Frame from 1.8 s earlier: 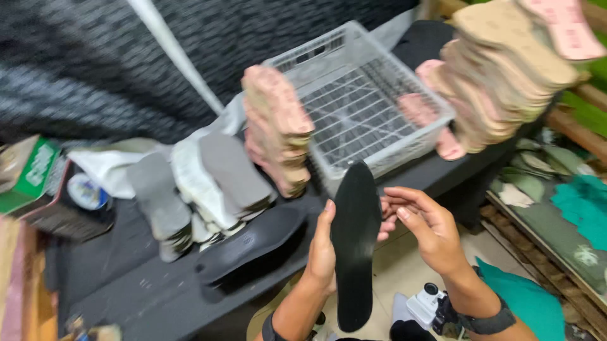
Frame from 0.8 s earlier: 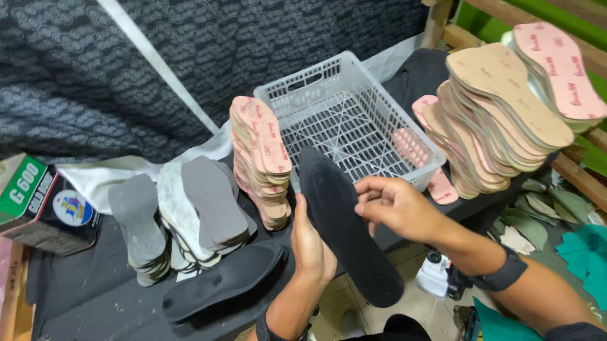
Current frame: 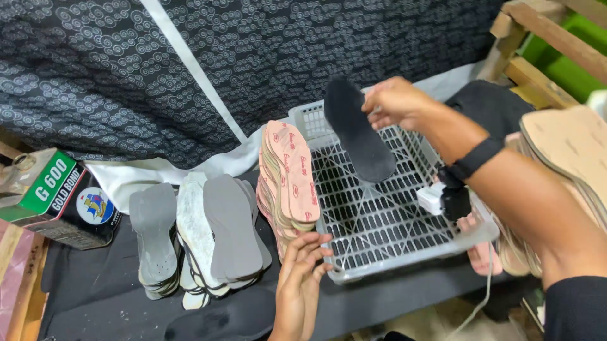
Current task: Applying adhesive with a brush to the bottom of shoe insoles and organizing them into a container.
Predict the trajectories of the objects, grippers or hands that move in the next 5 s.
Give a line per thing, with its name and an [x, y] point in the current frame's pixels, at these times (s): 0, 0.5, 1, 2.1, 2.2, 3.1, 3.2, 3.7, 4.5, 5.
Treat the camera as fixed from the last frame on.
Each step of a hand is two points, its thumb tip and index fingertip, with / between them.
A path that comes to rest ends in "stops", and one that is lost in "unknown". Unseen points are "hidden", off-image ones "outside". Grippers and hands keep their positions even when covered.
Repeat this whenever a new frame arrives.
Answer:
black pointed insole: [358, 131] [336, 154] [335, 173] [331, 169] [332, 165] hidden hidden hidden hidden hidden
black pointed insole: [223, 320] [223, 320] [223, 320] [223, 320] [223, 320] [223, 320] [223, 320] [227, 304] [226, 312] outside
left hand: [309, 256]/[317, 236] [310, 253]/[313, 236] [328, 261]/[333, 249] [328, 255]/[333, 247] [328, 251]/[332, 246] [144, 337]/[147, 327] [157, 331]/[155, 316] [186, 331]/[166, 305] outside/[162, 318] outside
right hand: [365, 105]/[365, 104] [345, 139]/[344, 141] [339, 157]/[340, 161] [337, 154]/[343, 161] [337, 148]/[348, 155] [281, 278]/[284, 260] [262, 297]/[266, 276] [265, 324]/[254, 282] [270, 328]/[249, 281] outside

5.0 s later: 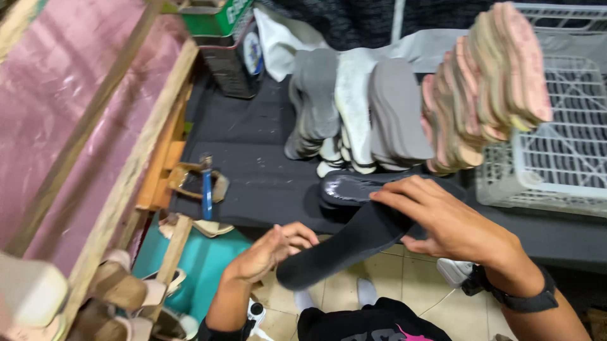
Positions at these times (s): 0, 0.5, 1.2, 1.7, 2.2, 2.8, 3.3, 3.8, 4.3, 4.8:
black pointed insole: [358, 237] [191, 273] [166, 273] [169, 261] [177, 246] [263, 231] [301, 236] [324, 252] [305, 271] [296, 284]
blue-handled glue brush: [207, 187] [207, 187] [200, 189] [201, 194] [224, 175] [307, 187] [314, 205] [371, 191] [336, 254] [287, 313]
left hand: [277, 225]/[313, 241] [159, 263]/[216, 263] [135, 260]/[177, 248] [140, 246]/[179, 235] [150, 231]/[188, 222] [237, 210]/[282, 208] [282, 217]/[318, 228] [299, 241]/[344, 252] [273, 257]/[326, 272] [268, 262]/[313, 257]
right hand: [406, 245]/[374, 193] [223, 228]/[182, 202] [197, 212]/[175, 201] [186, 202]/[179, 193] [213, 177]/[209, 171] [301, 194]/[300, 183] [307, 216]/[305, 204] [369, 197]/[372, 186] [336, 269]/[336, 259] outside/[279, 337]

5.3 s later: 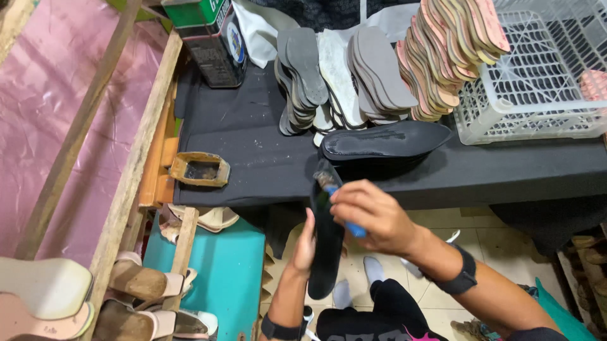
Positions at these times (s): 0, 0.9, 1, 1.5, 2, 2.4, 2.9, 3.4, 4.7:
black pointed insole: [326, 231] [324, 227] [323, 229] [318, 225] [312, 220] [305, 215] [303, 207] [301, 201] [282, 191]
blue-handled glue brush: [340, 203] [342, 204] [328, 218] [328, 230] [335, 234] [319, 279] [311, 285] [308, 275] [317, 270]
left hand: [305, 212]/[342, 225] [306, 210]/[333, 211] [306, 211]/[332, 209] [296, 203]/[331, 193] [290, 198]/[327, 191] [284, 194]/[319, 189] [282, 187]/[319, 181] [279, 183]/[315, 176] [254, 177]/[293, 168]
right hand: [340, 216]/[338, 206] [341, 220]/[339, 211] [332, 237]/[327, 225] [333, 248]/[327, 238] [336, 252]/[331, 244] [330, 297]/[320, 288] [326, 307]/[310, 297] [318, 300]/[307, 289] [323, 290]/[317, 279]

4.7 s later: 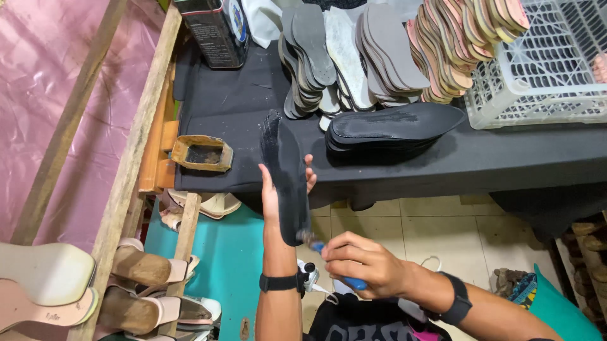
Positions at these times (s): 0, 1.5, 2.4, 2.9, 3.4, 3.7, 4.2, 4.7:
black pointed insole: [287, 179] [297, 180] [321, 201] [326, 204] [337, 213] stops
blue-handled glue brush: [329, 258] [341, 230] [362, 213] [356, 236] [392, 181] [370, 244] [382, 205] [394, 212]
left hand: [259, 164]/[299, 155] [268, 168]/[307, 152] [297, 186]/[336, 175] [303, 187]/[341, 190] [317, 195]/[354, 200] [314, 193]/[354, 201] [319, 193]/[353, 194] [321, 194]/[351, 197]
right hand: [335, 278]/[329, 267] [345, 233]/[344, 226] [366, 218]/[364, 211] [362, 250]/[359, 242] [391, 191]/[393, 181] [373, 256]/[370, 249] [387, 219]/[384, 210] [392, 219]/[393, 210]

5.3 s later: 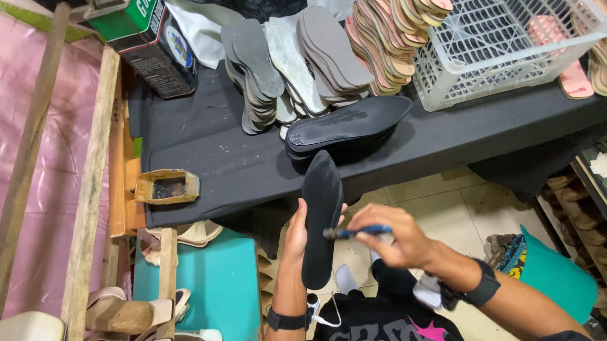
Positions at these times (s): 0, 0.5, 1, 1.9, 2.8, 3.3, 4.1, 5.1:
black pointed insole: [321, 219] [319, 212] [321, 213] [329, 223] [334, 223] [333, 222] [328, 220] [339, 222]
blue-handled glue brush: [357, 232] [353, 240] [367, 229] [382, 210] [392, 187] [389, 201] [393, 205] [388, 164]
left hand: [299, 200]/[328, 194] [296, 192]/[327, 185] [296, 194]/[330, 186] [308, 207]/[338, 191] [315, 204]/[348, 200] [314, 199]/[346, 198] [309, 197]/[342, 195] [324, 199]/[351, 196]
right hand: [359, 240]/[356, 233] [357, 255]/[355, 247] [366, 243]/[367, 234] [387, 217]/[382, 207] [393, 199]/[391, 190] [390, 211]/[389, 204] [396, 213]/[394, 207] [386, 171]/[387, 159]

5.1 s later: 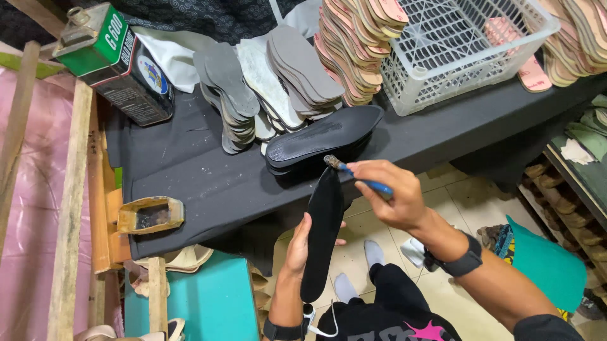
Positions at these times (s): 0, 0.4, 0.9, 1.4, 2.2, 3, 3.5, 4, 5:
black pointed insole: [322, 234] [319, 227] [321, 209] [315, 194] [217, 261] [157, 295] [160, 267] [286, 192] outside
blue-handled glue brush: [358, 176] [363, 179] [360, 158] [341, 139] [211, 226] [140, 221] [138, 211] [138, 211] hidden
left hand: [305, 213]/[332, 207] [300, 207]/[327, 201] [302, 189]/[328, 180] [291, 181]/[316, 168] [186, 253]/[210, 229] [119, 296]/[143, 267] [128, 263]/[160, 237] [254, 179]/[286, 166] [411, 80]/[412, 74]
right hand: [358, 182]/[357, 171] [364, 185]/[363, 176] [359, 168]/[360, 156] [345, 146]/[344, 138] [215, 223]/[205, 217] [160, 240]/[128, 239] [165, 223]/[148, 212] [315, 180]/[307, 171] outside

